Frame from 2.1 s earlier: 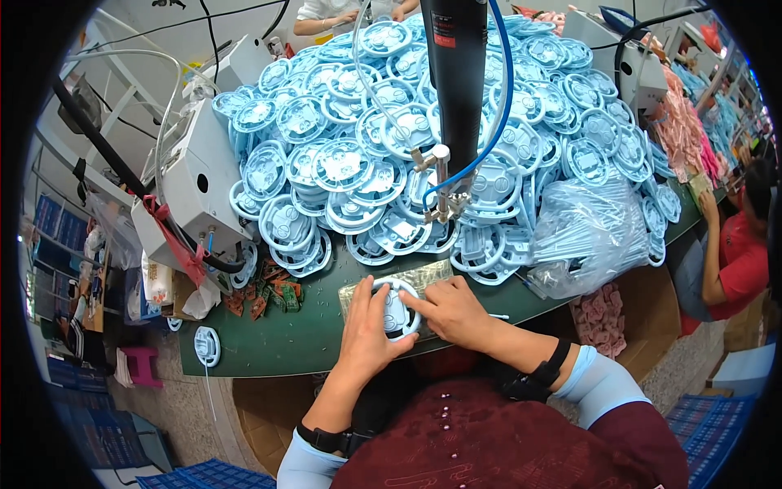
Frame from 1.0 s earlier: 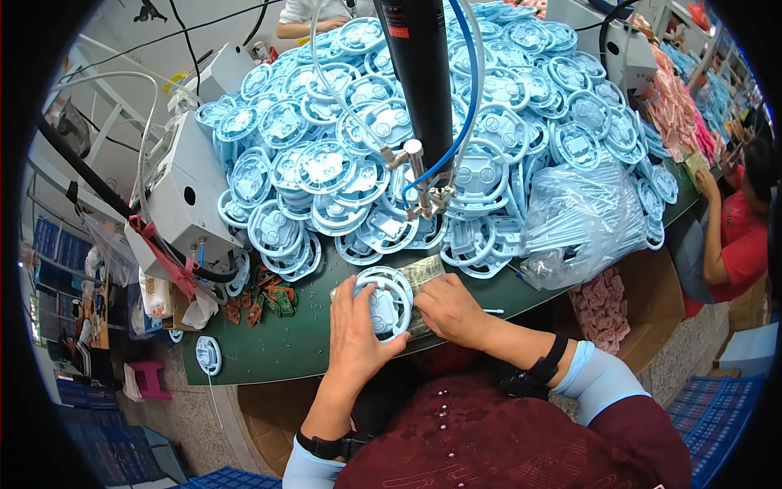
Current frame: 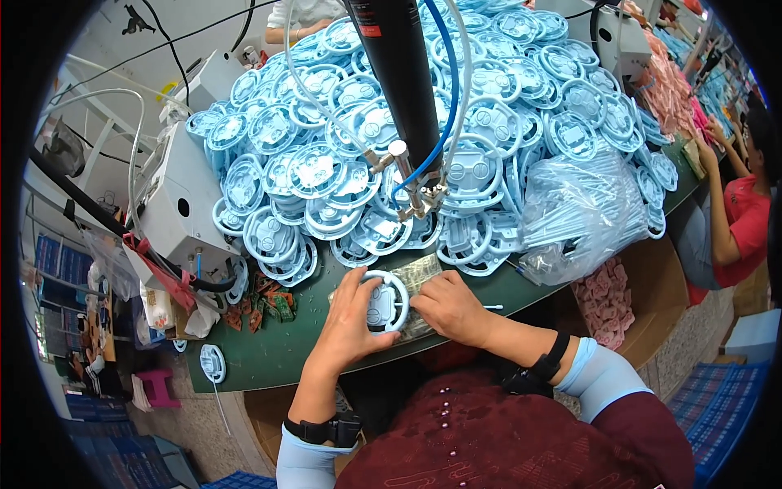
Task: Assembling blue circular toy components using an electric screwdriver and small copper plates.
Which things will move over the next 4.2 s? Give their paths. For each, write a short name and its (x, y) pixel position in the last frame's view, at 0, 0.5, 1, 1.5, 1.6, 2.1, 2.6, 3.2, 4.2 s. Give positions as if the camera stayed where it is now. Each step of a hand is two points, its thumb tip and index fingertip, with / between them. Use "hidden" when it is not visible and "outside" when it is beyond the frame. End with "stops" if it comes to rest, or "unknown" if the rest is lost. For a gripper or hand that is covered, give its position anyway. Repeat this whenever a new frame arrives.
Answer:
blue round toy assembly with stick: (381, 302) (382, 302) (382, 303) (373, 303) (383, 318) (411, 303) (410, 299) (417, 296) (415, 294)
black electric screwdriver: (403, 71) (403, 71) (403, 71) (413, 65) (422, 51) outside (376, 7) (326, 102) (344, 73)
left hand: (393, 335)/(378, 281) (391, 335)/(379, 281) (410, 332)/(389, 278) (376, 306)/(365, 288) (377, 301)/(370, 290) (419, 270)/(403, 264) (415, 313)/(388, 275) (433, 328)/(411, 275) (434, 325)/(408, 274)
right hand: (423, 311)/(416, 304) (418, 315)/(399, 300) (420, 315)/(397, 296) (411, 118)/(402, 68) (395, 108)/(392, 62) (378, 48)/(384, 5) (321, 73)/(330, 14) (301, 171)/(301, 120) (304, 139)/(311, 78)

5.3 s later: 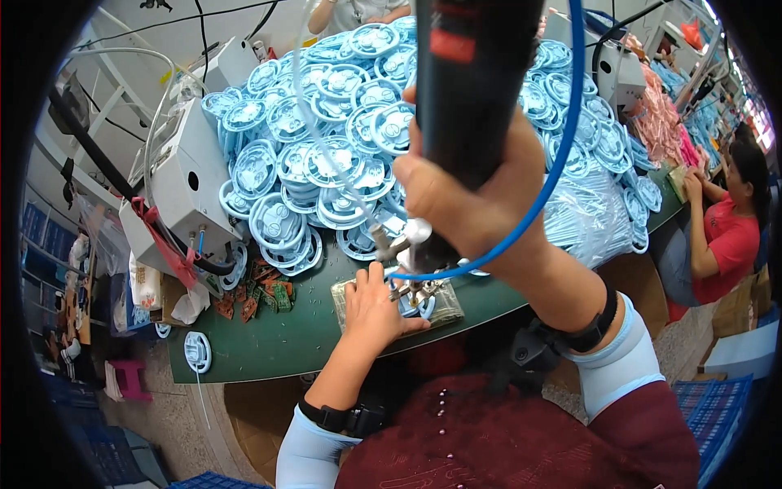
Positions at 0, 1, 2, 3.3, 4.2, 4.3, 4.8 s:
black electric screwdriver: (468, 104) (511, 106) (510, 92) (458, 110) (354, 160) (350, 152) (445, 191)
left hand: (418, 328)/(403, 281) (425, 326)/(413, 273) (433, 314)/(439, 293) (351, 301)/(324, 277) (411, 333)/(374, 281) stops
right hand: (394, 168)/(403, 98) (443, 148)/(445, 80) (449, 120)/(451, 63) (348, 52)/(341, 4) (311, 224)/(303, 170) (308, 223)/(298, 159) (363, 252)/(355, 166)

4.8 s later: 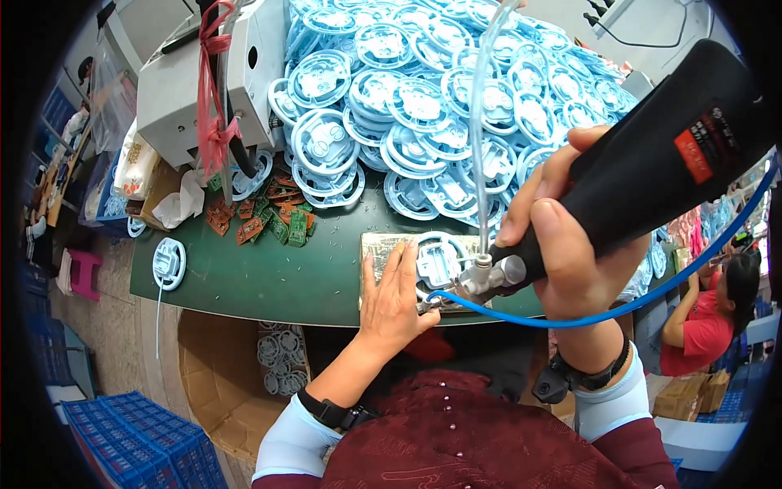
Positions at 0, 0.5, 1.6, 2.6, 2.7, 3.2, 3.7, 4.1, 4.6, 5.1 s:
blue round toy assembly with stick: (439, 265) (437, 267) (401, 279) (409, 304) (421, 314) (429, 332) (428, 334) (429, 343) (428, 320) (394, 272)
black electric screwdriver: (629, 186) (627, 212) (606, 109) (615, 96) stops
left hand: (431, 309)/(409, 244) (430, 310)/(409, 245) (392, 304)/(394, 260) (390, 332)/(386, 295) (400, 336)/(386, 287) (424, 334)/(424, 317) (416, 336)/(420, 322) (427, 345)/(427, 332) (411, 338)/(416, 312) (401, 289)/(363, 225)
right hand: (534, 206)/(564, 119) (522, 227)/(560, 168) (566, 156)/(589, 122) (419, 333)/(439, 322) (430, 341)/(450, 329) (433, 357)/(454, 344) (438, 354)/(450, 336) (432, 348)/(454, 341) (437, 346)/(450, 327) (414, 317)/(425, 295)

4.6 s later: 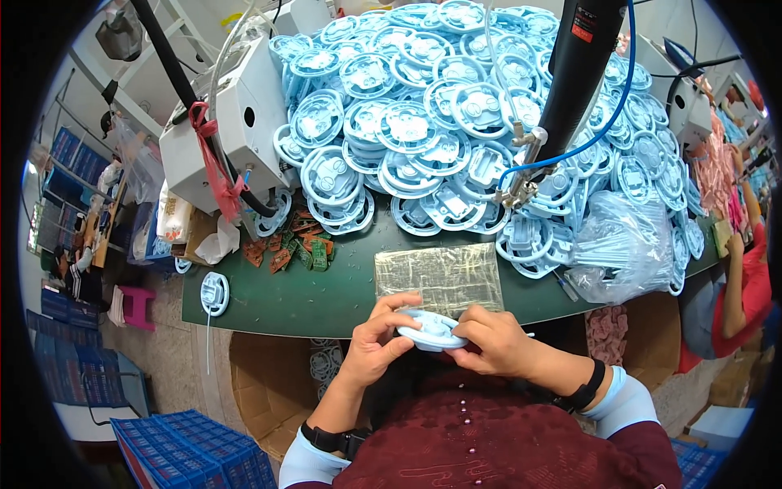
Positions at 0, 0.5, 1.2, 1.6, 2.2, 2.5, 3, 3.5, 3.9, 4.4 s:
blue round toy assembly with stick: (431, 330) (400, 287) (303, 311) (234, 265) stops
blue round toy half-shell: hidden hidden hidden hidden hidden (418, 215) (456, 271) (465, 285) (462, 288) (456, 288)
small copper plate: hidden hidden hidden hidden hidden hidden (318, 260) (411, 300) (413, 304) (446, 292)
left hand: (417, 347)/(420, 323) (407, 303)/(373, 247) (311, 323)/(285, 280) (255, 305)/(234, 280) (382, 229)/(375, 213) (413, 235)/(410, 230) (325, 264)/(312, 258) (390, 299)/(397, 290) (406, 303)/(407, 293) (438, 295)/(443, 286)
right hand: (447, 354)/(457, 336) (421, 328)/(429, 307) (459, 299)/(461, 295) (460, 299)/(462, 297) (460, 305)/(462, 300) (469, 283)/(473, 262) (473, 301)/(463, 283) (485, 317)/(477, 298) (486, 317)/(479, 299) (483, 310)/(475, 294)

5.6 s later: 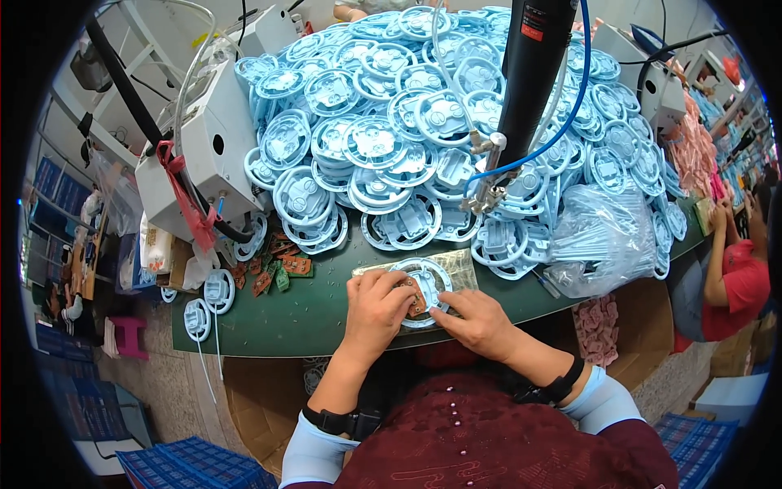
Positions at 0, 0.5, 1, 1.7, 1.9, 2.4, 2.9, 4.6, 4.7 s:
black electric screwdriver: (528, 73) (528, 73) (528, 73) (528, 73) (528, 73) (528, 73) (528, 73) (538, 111) (538, 113)
thin blue plastic stick: hidden hidden hidden (510, 296) (500, 299) (494, 287) (493, 290) (487, 282) (487, 281)
left hand: (410, 300)/(413, 291) (413, 297)/(416, 286) (432, 329)/(413, 288) (432, 331)/(410, 296) (433, 332)/(412, 296) (434, 332)/(416, 295) (434, 332)/(418, 294) (433, 326)/(416, 292) (433, 325)/(416, 292)
right hand: (449, 323)/(436, 312) (459, 316)/(450, 304) (571, 266)/(571, 263) (482, 295)/(467, 281) (462, 302)/(454, 291) (465, 299)/(466, 290) (467, 298)/(466, 292) (606, 112)/(494, 90) (627, 126)/(488, 96)

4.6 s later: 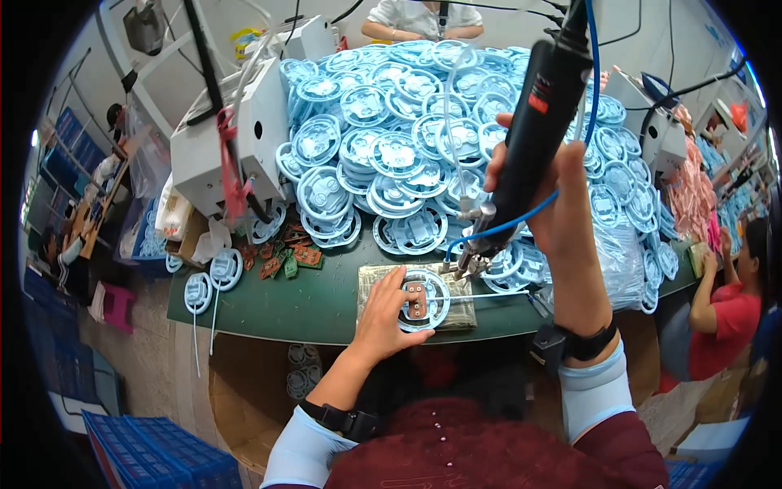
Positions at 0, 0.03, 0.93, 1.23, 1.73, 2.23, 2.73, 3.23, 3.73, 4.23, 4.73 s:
black electric screwdriver: (534, 134) (534, 136) (517, 149) (509, 146) (510, 154) (521, 121) (484, 129) (493, 142) (510, 159) (506, 165) (535, 152)
right hand: (585, 136)/(504, 118) (602, 147)/(499, 122) (452, 172)/(462, 118) (444, 175)/(455, 122) (439, 183)/(460, 131) (452, 140)/(466, 90) (427, 148)/(441, 103) (436, 161)/(450, 111) (435, 195)/(451, 129) (437, 194)/(453, 140) (472, 177)/(482, 110)

